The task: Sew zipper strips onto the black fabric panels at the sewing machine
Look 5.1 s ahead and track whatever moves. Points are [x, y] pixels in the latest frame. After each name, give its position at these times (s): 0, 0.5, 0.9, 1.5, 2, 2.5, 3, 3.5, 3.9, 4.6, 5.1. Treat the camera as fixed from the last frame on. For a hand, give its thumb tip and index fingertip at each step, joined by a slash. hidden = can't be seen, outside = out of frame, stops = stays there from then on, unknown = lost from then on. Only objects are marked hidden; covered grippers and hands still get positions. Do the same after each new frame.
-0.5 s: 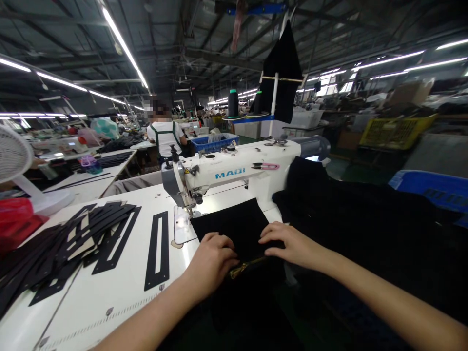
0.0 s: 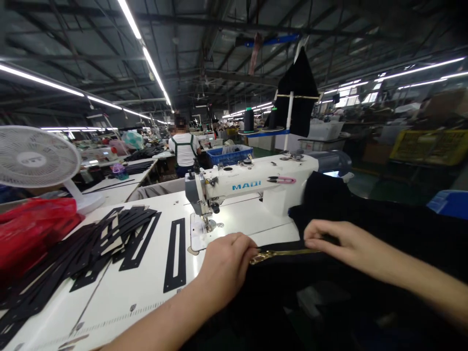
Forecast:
black fabric panel with gold zipper: [282, 278] [261, 260] [257, 261] [256, 252] [257, 247] [258, 248] [256, 257] [251, 256] [251, 250] [258, 240] [255, 246]
right hand: [306, 243]/[308, 250] [223, 232]/[220, 239] [266, 219]/[270, 221] [263, 213]/[267, 213] [286, 239]/[294, 246] [308, 279]/[311, 271] [264, 208]/[267, 213] [240, 225]/[239, 219] [274, 243]/[283, 226] [236, 247]/[233, 234] [230, 233]/[228, 219]

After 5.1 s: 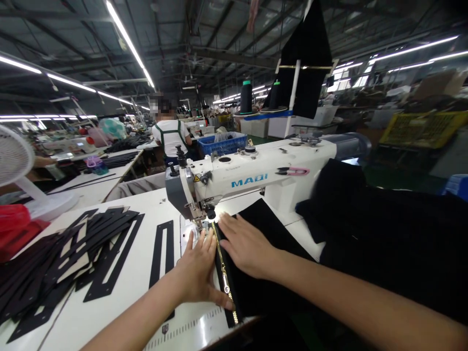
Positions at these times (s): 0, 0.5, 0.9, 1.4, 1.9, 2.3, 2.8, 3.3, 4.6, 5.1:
black fabric panel with gold zipper: [263, 258] [265, 268] [263, 266] [261, 266] [265, 281] [267, 283] [266, 275] [262, 270] [253, 246] [250, 243]
black slotted zipper strip: [163, 253] [163, 253] [163, 253] [163, 320] [182, 306] [205, 318] [220, 297] [218, 289] [214, 268] [214, 265]
left hand: [235, 307]/[219, 237] [236, 321]/[219, 242] outside/[171, 308] outside/[162, 310] [154, 296]/[172, 276] [173, 293]/[190, 270] [200, 274]/[214, 263] [200, 269]/[213, 256] [199, 253]/[209, 240] [201, 251]/[208, 239]
right hand: [229, 243]/[226, 223] [230, 246]/[225, 226] [223, 251]/[215, 236] [225, 242]/[218, 230] [227, 259]/[217, 240] [224, 270]/[216, 247] [221, 268]/[211, 248] [223, 267]/[212, 245] [217, 252]/[207, 235] [218, 250]/[204, 235]

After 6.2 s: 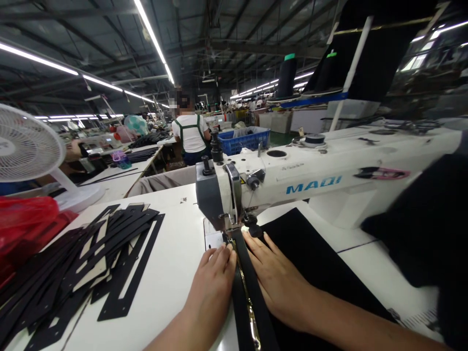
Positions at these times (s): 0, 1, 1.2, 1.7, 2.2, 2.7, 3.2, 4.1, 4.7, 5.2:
black fabric panel with gold zipper: [301, 273] [302, 272] [303, 275] [298, 272] [310, 289] [303, 270] [285, 249] [289, 240] [287, 252] [283, 241]
black slotted zipper strip: [246, 290] [246, 287] [246, 290] [246, 286] [246, 287] [243, 271] [239, 252] [234, 249] [235, 257] [235, 249]
left hand: [228, 269]/[241, 255] [230, 269]/[242, 254] [229, 266]/[242, 253] [229, 267]/[246, 257] [228, 301]/[245, 284] [231, 291]/[247, 281] [227, 261]/[238, 256] [246, 300]/[253, 301] [226, 297]/[242, 281] [232, 277]/[242, 270]
right hand: [251, 272]/[233, 247] [252, 274]/[234, 249] [251, 271]/[234, 246] [246, 260]/[233, 237] outside outside/[250, 341] [250, 300]/[244, 300] [240, 244]/[241, 254] [261, 300]/[244, 297] [258, 286]/[247, 284]

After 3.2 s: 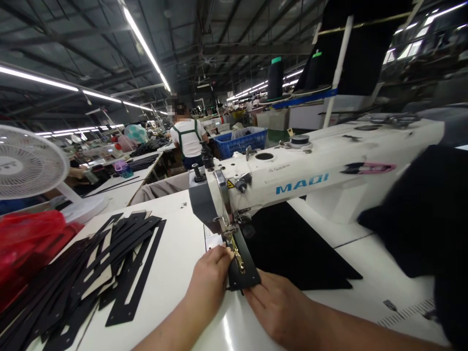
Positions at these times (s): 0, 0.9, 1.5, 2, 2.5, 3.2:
black fabric panel with gold zipper: [282, 248] [285, 239] [282, 250] [279, 240] [272, 230] [272, 225]
black slotted zipper strip: [238, 253] [232, 250] [233, 258] [233, 251] [232, 242] [230, 242]
left hand: [227, 262]/[237, 257] [245, 299]/[251, 300] [225, 297]/[240, 281] [231, 278]/[241, 271] [226, 259]/[233, 256] [228, 253]/[232, 253]
right hand: [249, 299]/[244, 300] [239, 245]/[240, 255] [259, 298]/[243, 296] [256, 285]/[246, 284] [249, 265]/[241, 263] [240, 246]/[229, 249]

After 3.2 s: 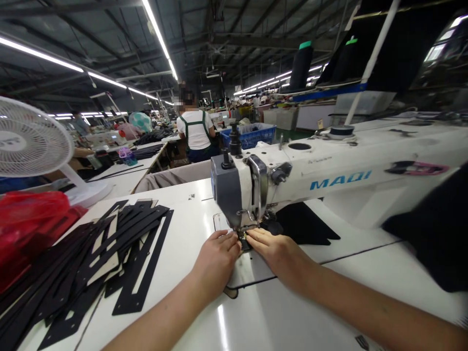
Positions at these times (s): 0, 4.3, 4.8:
black fabric panel with gold zipper: [292, 222] [315, 289] [315, 277]
black slotted zipper strip: [244, 237] [287, 239] [280, 236]
left hand: [242, 249]/[245, 249] [286, 335]/[320, 311] [281, 317]/[306, 297]
right hand: [255, 242]/[242, 245] [274, 207]/[270, 200] unknown

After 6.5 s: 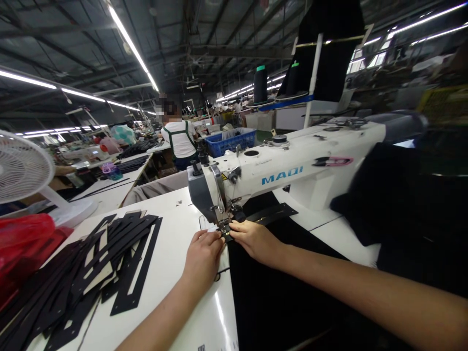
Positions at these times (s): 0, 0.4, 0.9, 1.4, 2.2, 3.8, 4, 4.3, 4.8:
black fabric panel with gold zipper: [274, 273] [271, 277] [267, 268] [270, 270] [252, 306] [283, 274] [284, 271] [286, 277] [281, 270]
black slotted zipper strip: [260, 219] [259, 217] [258, 218] [258, 221] hidden [237, 289] [237, 285] [239, 285] [244, 283]
left hand: [224, 242]/[229, 245] [225, 236]/[226, 241] [223, 239]/[225, 240] [220, 246]/[226, 247] [260, 271]/[258, 263] [226, 259]/[240, 247] [226, 263]/[237, 253] [225, 269]/[233, 257] [224, 267]/[226, 245]
right hand: [236, 238]/[233, 242] [235, 234]/[231, 235] [233, 234]/[228, 237] [241, 238]/[235, 226] [270, 250]/[279, 278] [258, 208]/[255, 203] [271, 192]/[270, 201] [273, 205]/[282, 208] [245, 233]/[238, 227]

